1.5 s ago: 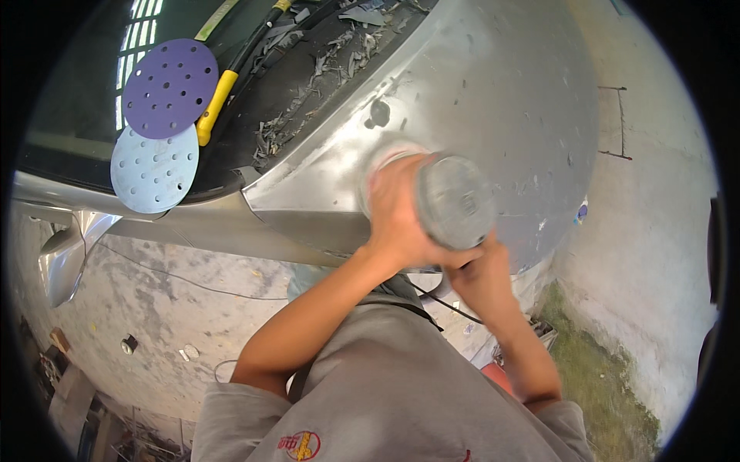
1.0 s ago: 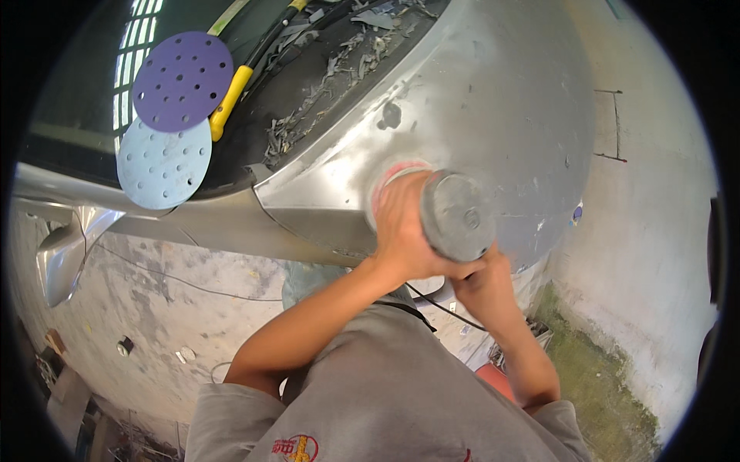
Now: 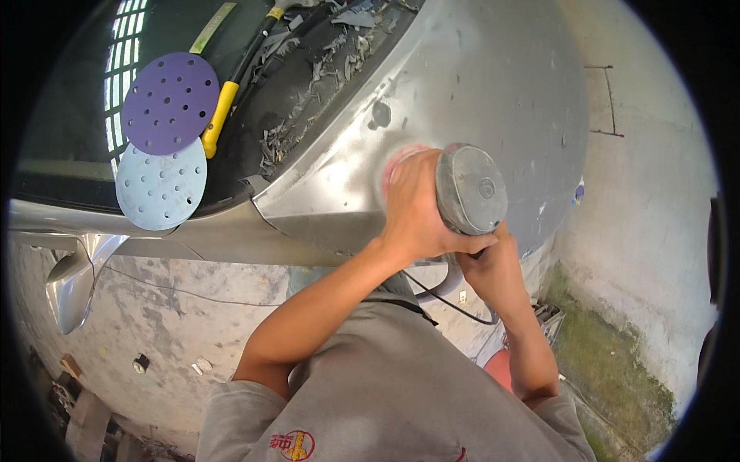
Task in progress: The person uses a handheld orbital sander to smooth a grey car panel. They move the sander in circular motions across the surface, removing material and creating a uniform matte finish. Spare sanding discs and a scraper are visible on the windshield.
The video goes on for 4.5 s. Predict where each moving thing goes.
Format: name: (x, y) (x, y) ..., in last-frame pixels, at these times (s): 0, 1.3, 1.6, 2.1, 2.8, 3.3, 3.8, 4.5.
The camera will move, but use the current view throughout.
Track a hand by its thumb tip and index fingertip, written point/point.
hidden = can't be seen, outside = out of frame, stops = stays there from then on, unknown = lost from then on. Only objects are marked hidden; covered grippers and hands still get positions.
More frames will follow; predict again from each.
grey orbital sander: (460, 191) (470, 198) (469, 206) (470, 205) (475, 213) (473, 225) (486, 200) (478, 115)
left hand: (482, 245)/(453, 164) (486, 248)/(467, 169) (487, 252)/(469, 173) (485, 254)/(462, 170) (497, 256)/(474, 174) (497, 260)/(476, 178) (502, 239)/(479, 162) (499, 162)/(477, 98)
right hand: (460, 257)/(482, 212) (460, 248)/(459, 237) (460, 257)/(456, 243) (459, 262)/(456, 242) (470, 261)/(472, 239) (472, 268)/(468, 241) (475, 250)/(482, 223) (458, 157)/(468, 146)

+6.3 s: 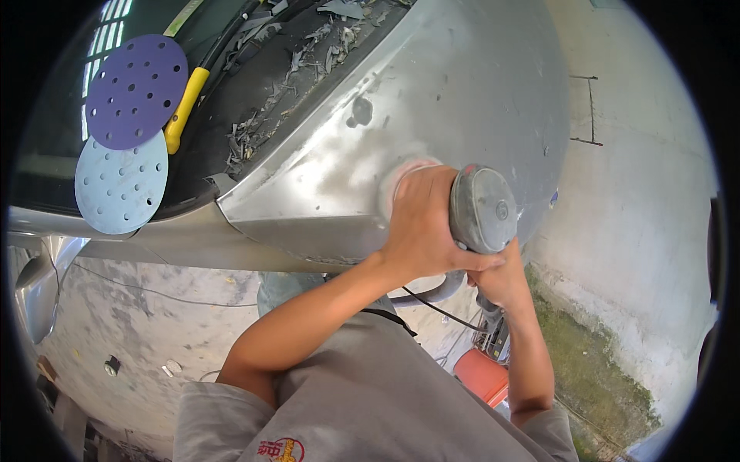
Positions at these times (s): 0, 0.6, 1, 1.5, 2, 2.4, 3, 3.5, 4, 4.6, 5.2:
grey orbital sander: (472, 209) (472, 155) (472, 146) (487, 121) (475, 91) (461, 74) (451, 31) (437, 38) (418, 26) (480, 27) (470, 73)
left hand: (499, 252)/(474, 171) (499, 208)/(459, 127) (501, 204)/(461, 120) (509, 180)/(472, 100) (503, 142)/(458, 68) (491, 116)/(445, 48) (349, 67)/(337, 58) (349, 87)/(336, 78) (343, 91)/(332, 78) (403, 123)/(387, 62) (358, 171)/(336, 120)
right hand: (472, 245)/(468, 230) (463, 208)/(465, 212) (462, 203)/(467, 210) (468, 179)/(470, 186) (457, 142)/(462, 152) (443, 117)/(453, 112) (442, 65)/(452, 85) (439, 69)/(451, 81) (430, 68)/(441, 67) (478, 55)/(482, 70) (477, 124)/(481, 120)

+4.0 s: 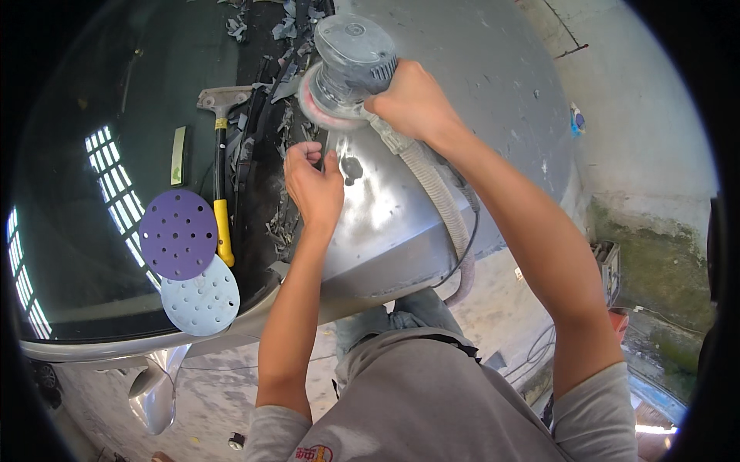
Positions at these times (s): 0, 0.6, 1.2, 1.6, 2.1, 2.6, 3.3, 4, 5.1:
grey orbital sander: (348, 70) (396, 31) (415, 79) (414, 104) (415, 79) (423, 64) (410, 36) (379, 98) (380, 101)
left hand: (332, 154)/(317, 148) (392, 153)/(349, 111) (375, 214)/(336, 184) (461, 135)/(373, 92) (468, 104)/(387, 68) (467, 87)/(387, 55) (452, 55)/(381, 34) (431, 99)/(346, 83) (434, 110)/(348, 95)
right hand: (379, 101)/(390, 89) (412, 58)/(426, 67) (447, 121)/(451, 111) (443, 139)/(437, 120) (445, 121)/(438, 107) (455, 109)/(456, 102) (443, 86)/(445, 83) (419, 120)/(415, 102) (421, 134)/(417, 112)

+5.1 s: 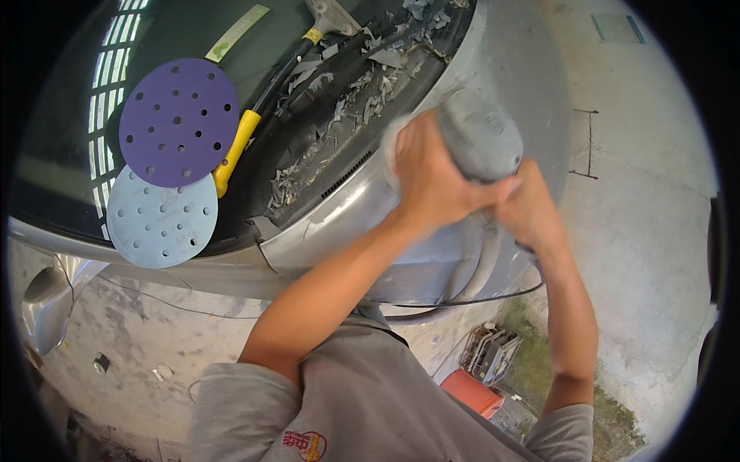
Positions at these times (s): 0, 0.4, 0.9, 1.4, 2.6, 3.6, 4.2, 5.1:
grey orbital sander: (471, 140) (485, 122) (486, 132) (475, 136) (400, 235) (396, 241) (378, 264) (466, 120)
left hand: (513, 185)/(450, 112) (526, 173)/(461, 104) (529, 177)/(464, 109) (523, 181)/(457, 113) (455, 273)/(387, 193) (442, 285)/(368, 206) (428, 299)/(369, 228) (506, 166)/(466, 98)
right hand: (482, 190)/(484, 167) (490, 185)/(492, 162) (492, 186)/(499, 172) (486, 190)/(491, 164) (442, 264)/(431, 226) (430, 282)/(422, 237) (421, 288)/(420, 251) (479, 164)/(482, 153)

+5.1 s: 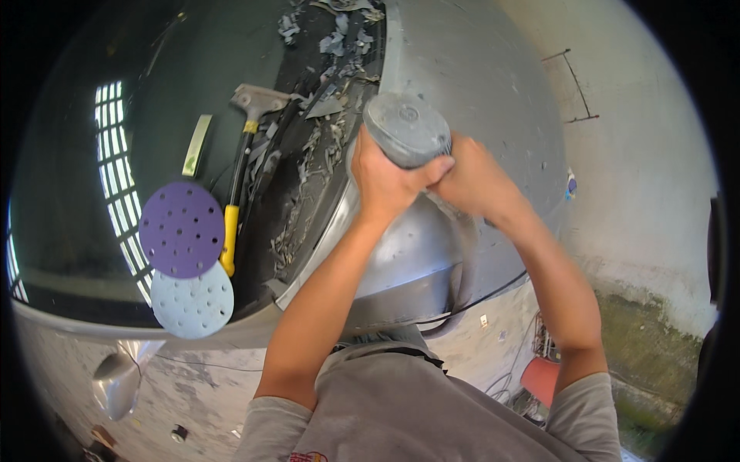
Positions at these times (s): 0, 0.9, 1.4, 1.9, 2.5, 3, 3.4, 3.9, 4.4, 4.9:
grey orbital sander: (405, 135) (421, 39) (478, 113) (482, 63) (486, 140) (487, 159) (492, 157) (486, 177) (492, 143) (472, 99)
left hand: (452, 163)/(396, 115) (445, 2)/outside (510, 142)/(470, 91) (507, 86)/(485, 63) (510, 189)/(482, 129) (507, 205)/(479, 146) (515, 199)/(484, 145) (511, 200)/(476, 146) (516, 180)/(480, 128) (498, 115)/(480, 89)
right hand: (435, 169)/(439, 155) (432, 29)/(443, 35) (478, 149)/(486, 126) (477, 93)/(495, 94) (482, 193)/(506, 168) (486, 210)/(507, 178) (490, 200)/(504, 175) (488, 210)/(505, 178) (488, 186)/(505, 167) (462, 123)/(489, 125)

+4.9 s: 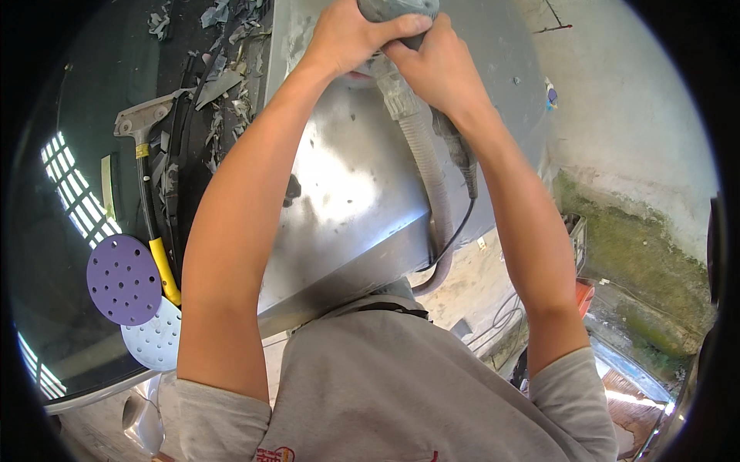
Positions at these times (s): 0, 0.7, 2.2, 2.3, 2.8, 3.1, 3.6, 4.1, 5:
grey orbital sander: (393, 16) (425, 97) (419, 33) (410, 12) (380, 15) (357, 17) (351, 11) (385, 28) (429, 77)
left hand: (430, 28)/(402, 1) (461, 138)/(411, 72) (448, 74)/(402, 37) (442, 48)/(402, 20) (420, 45)/(372, 9) (399, 38)/(352, 3) (392, 36)/outside (424, 66)/(389, 41) (472, 133)/(415, 69)
right hand: (386, 48)/(428, 43) (424, 146)/(453, 118) (427, 92)/(441, 96) (410, 61)/(439, 57) (384, 67)/(418, 51) (372, 70)/(402, 50) (366, 69)/(392, 47) (387, 74)/(418, 56) (435, 140)/(448, 111)

